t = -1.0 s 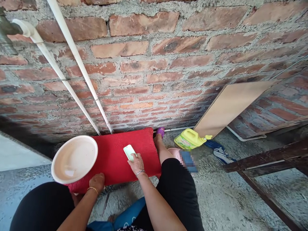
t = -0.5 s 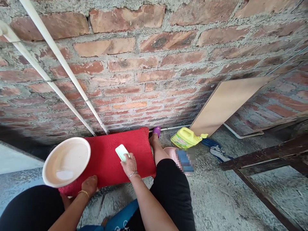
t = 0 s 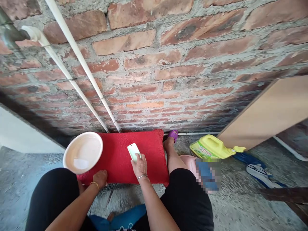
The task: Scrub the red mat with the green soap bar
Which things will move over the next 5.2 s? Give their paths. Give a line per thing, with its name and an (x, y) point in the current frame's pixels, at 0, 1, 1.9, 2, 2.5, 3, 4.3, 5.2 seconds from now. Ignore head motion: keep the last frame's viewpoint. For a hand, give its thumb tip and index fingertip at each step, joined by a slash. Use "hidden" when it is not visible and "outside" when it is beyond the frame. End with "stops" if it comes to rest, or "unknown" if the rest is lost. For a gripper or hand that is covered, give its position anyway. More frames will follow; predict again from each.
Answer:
green soap bar: (134, 152) (112, 155) (122, 150) (130, 147) (115, 152) (118, 145) hidden (158, 155)
left hand: (103, 184)/(105, 176) (106, 175)/(108, 172) (106, 175)/(106, 174) (106, 175)/(106, 174) stops
right hand: (132, 161)/(133, 155) (113, 161)/(113, 157) (122, 157)/(123, 152) (128, 154)/(130, 151) (117, 159)/(117, 154) (118, 151)/(119, 146) unknown

